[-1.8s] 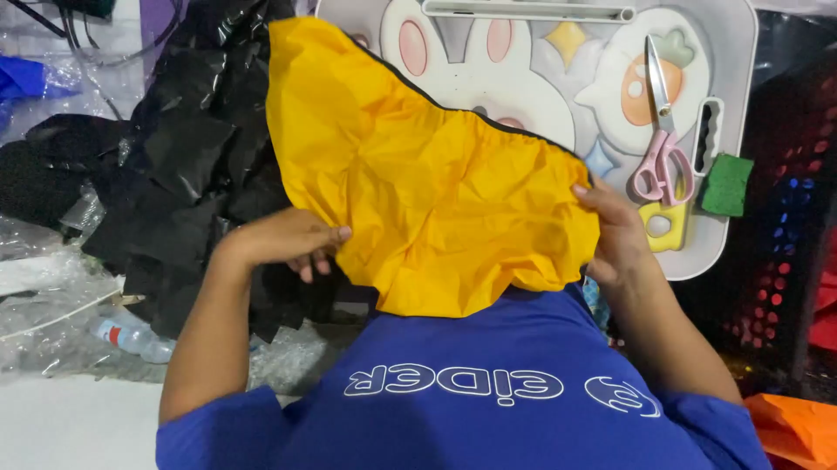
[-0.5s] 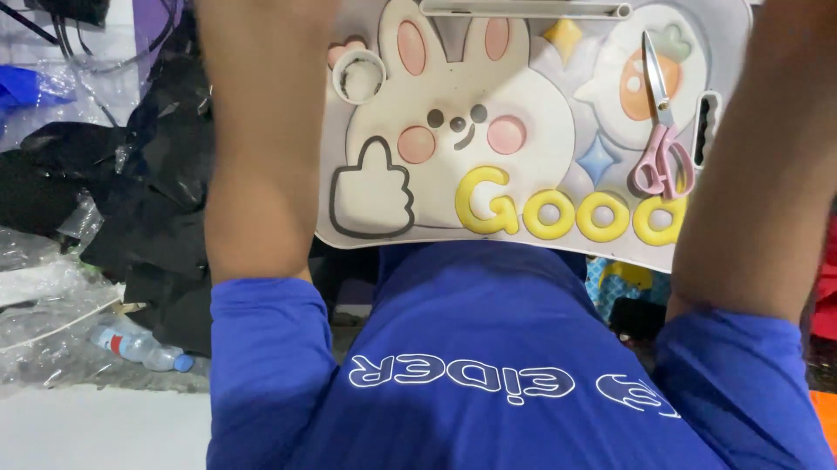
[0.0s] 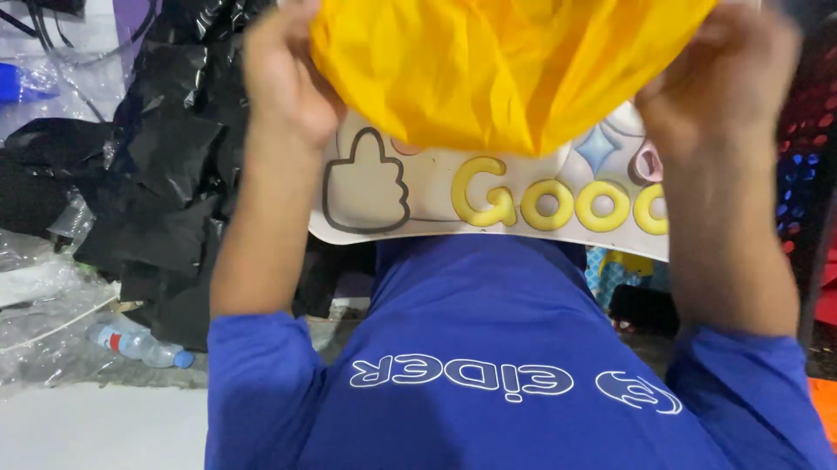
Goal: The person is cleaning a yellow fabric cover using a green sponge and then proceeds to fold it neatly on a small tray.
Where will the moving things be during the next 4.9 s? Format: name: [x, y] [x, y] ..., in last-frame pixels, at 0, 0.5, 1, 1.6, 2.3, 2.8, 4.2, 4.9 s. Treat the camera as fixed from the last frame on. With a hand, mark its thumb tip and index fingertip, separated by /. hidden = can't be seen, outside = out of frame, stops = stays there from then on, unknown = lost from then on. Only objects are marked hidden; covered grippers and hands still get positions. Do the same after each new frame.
yellow fabric cover with black trim: [504, 65] [478, 155] [455, 28] [495, 119] [482, 114] [481, 107] [473, 127] [473, 135]
green sponge: [730, 166] [730, 166] [730, 166] [730, 166] [728, 157] [679, 130] [514, 21] [586, 6]
left hand: [329, 24]/outside [369, 142]/[380, 125] [217, 0]/outside [368, 145]/[366, 119] [442, 201]/[445, 155] [495, 231]/[499, 182] [458, 244]/[469, 209] [439, 44]/[412, 61]
right hand: [660, 60]/[639, 38] [542, 199]/[535, 195] unknown

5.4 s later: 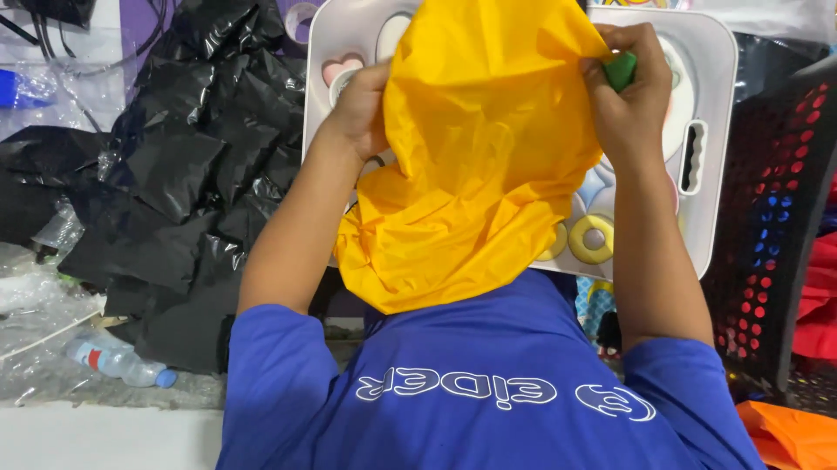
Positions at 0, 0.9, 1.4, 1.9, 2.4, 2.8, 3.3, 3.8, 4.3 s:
yellow fabric cover with black trim: [477, 150] [479, 149] [464, 157] [462, 175] [463, 173] [469, 178] [473, 187] [471, 174] [483, 166]
green sponge: [619, 70] [610, 102] [481, 141] [515, 70] [515, 154] [509, 152] [450, 170] [446, 95] [543, 57]
left hand: [413, 69]/[425, 62] [445, 161]/[472, 131] [469, 255]/[481, 233] [458, 274]/[464, 260] [458, 170]/[457, 132] [470, 231]/[476, 203] [466, 251]/[485, 230] [468, 251]/[487, 228] [466, 229]/[484, 206]
right hand: [591, 58]/[608, 57] [577, 102]/[625, 97] [500, 140]/[492, 128] [535, 72]/[537, 70] [517, 162]/[520, 147] [510, 158]/[514, 141] [468, 146]/[450, 145] [464, 102]/[461, 91] [551, 67]/[556, 52]

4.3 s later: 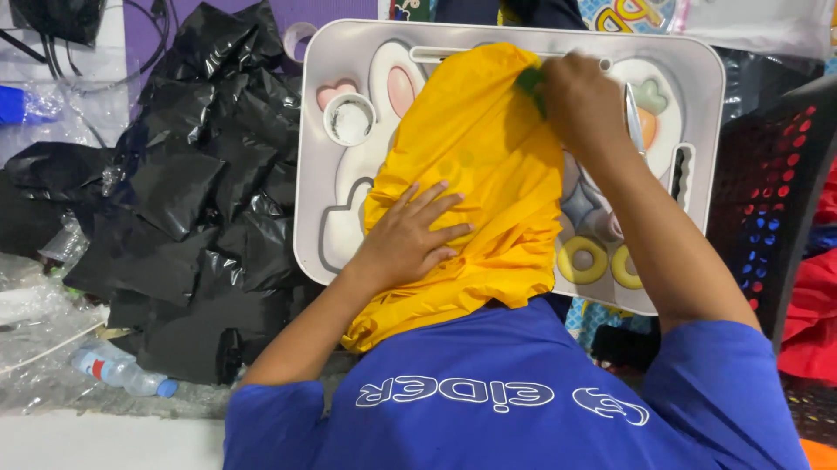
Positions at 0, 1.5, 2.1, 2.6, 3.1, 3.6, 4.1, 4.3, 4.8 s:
yellow fabric cover with black trim: [471, 189] [456, 124] [477, 139] [469, 127] [469, 127] [462, 138] [465, 140] [472, 133] [470, 142]
green sponge: [530, 82] [533, 143] [557, 19] [465, 142] [459, 159] [511, 23] [526, 192] [535, 199] [537, 50]
left hand: [454, 251]/[471, 228] [446, 78]/[460, 39] [471, 275]/[491, 238] [472, 273]/[491, 234] [470, 270]/[488, 225] [471, 265]/[487, 211] [430, 149]/[447, 108] [440, 170]/[452, 142] [462, 267]/[484, 237]
right hand: [539, 91]/[544, 77] [522, 164]/[537, 136] [561, 47]/[548, 44] [484, 137]/[487, 136] [477, 156]/[482, 159] [509, 62]/[505, 56] [515, 217]/[521, 189] [522, 222]/[529, 198] [548, 82]/[541, 77]

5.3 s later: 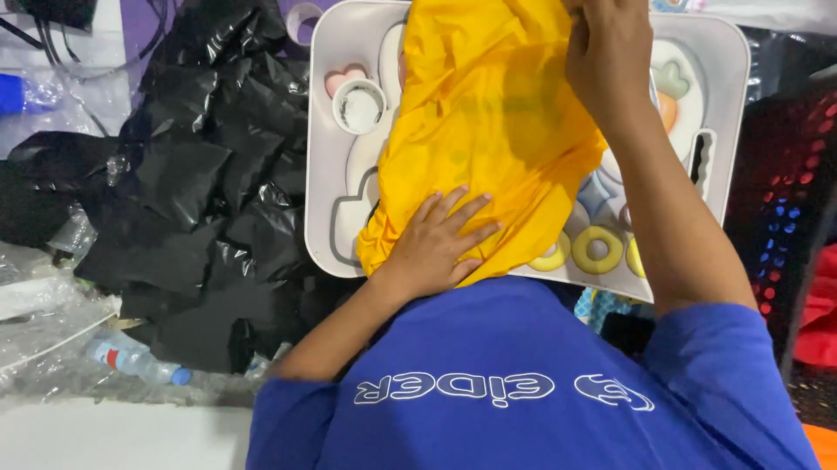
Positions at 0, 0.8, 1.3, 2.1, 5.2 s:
yellow fabric cover with black trim: [484, 131] [490, 111] [485, 106] [485, 115] [419, 56]
green sponge: [570, 49] [585, 78] [532, 156] [547, 142] [693, 256]
left hand: [483, 258]/[500, 221] [436, 163]/[440, 139] [417, 226]/[418, 198] [437, 218]/[448, 206] unknown
right hand: [578, 22]/[572, 28] [563, 97]/[569, 93] [526, 172]/[532, 158] [551, 158]/[542, 154] [751, 36]/[753, 18]

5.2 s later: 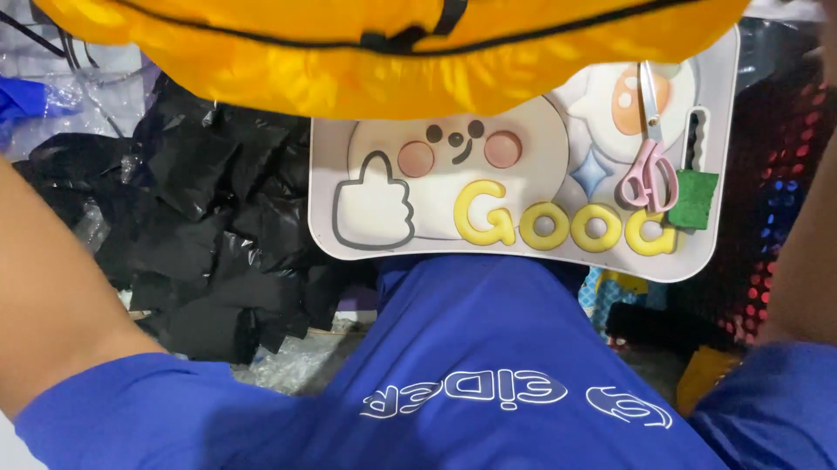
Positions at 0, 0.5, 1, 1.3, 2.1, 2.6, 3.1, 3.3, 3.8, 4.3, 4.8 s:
yellow fabric cover with black trim: [418, 52] [429, 91] [438, 69] [460, 108] [487, 108] [471, 113] [468, 119] [467, 117] [456, 104] stops
right hand: [738, 20]/[738, 3] [746, 53]/[719, 37] unknown

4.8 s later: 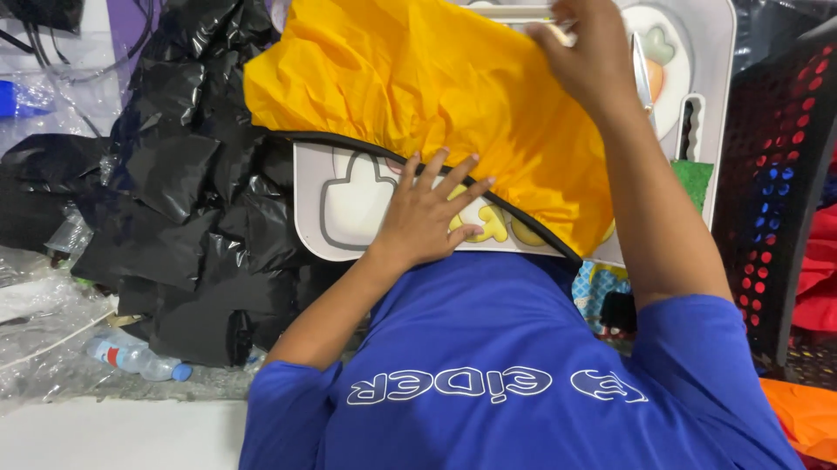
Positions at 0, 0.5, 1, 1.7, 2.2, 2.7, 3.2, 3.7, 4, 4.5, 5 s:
yellow fabric cover with black trim: [445, 98] [448, 104] [452, 98] [464, 102] [455, 102] [445, 98] [429, 100] [427, 116] [423, 111] [411, 105] [417, 106]
green sponge: [693, 184] [693, 184] [693, 184] [693, 184] [710, 190] [526, 114] [507, 102] [504, 185] [439, 116] [451, 13] hidden
left hand: [482, 231]/[493, 178] [488, 238]/[501, 190] [487, 238]/[500, 192] [490, 238]/[508, 191] [499, 242]/[514, 201] [493, 247]/[505, 201] [493, 256]/[505, 211] [424, 184]/[418, 156] [433, 201]/[425, 150] [434, 203]/[429, 152] [435, 206]/[429, 157]
right hand: [532, 25]/[552, 18] [470, 5]/outside [499, 36]/[520, 7] [696, 165]/[731, 142] [712, 196]/[736, 190] [538, 113]/[531, 106] [517, 120]/[519, 103] [511, 193]/[519, 176] [472, 115]/[463, 107] [482, 24]/[464, 17] unknown

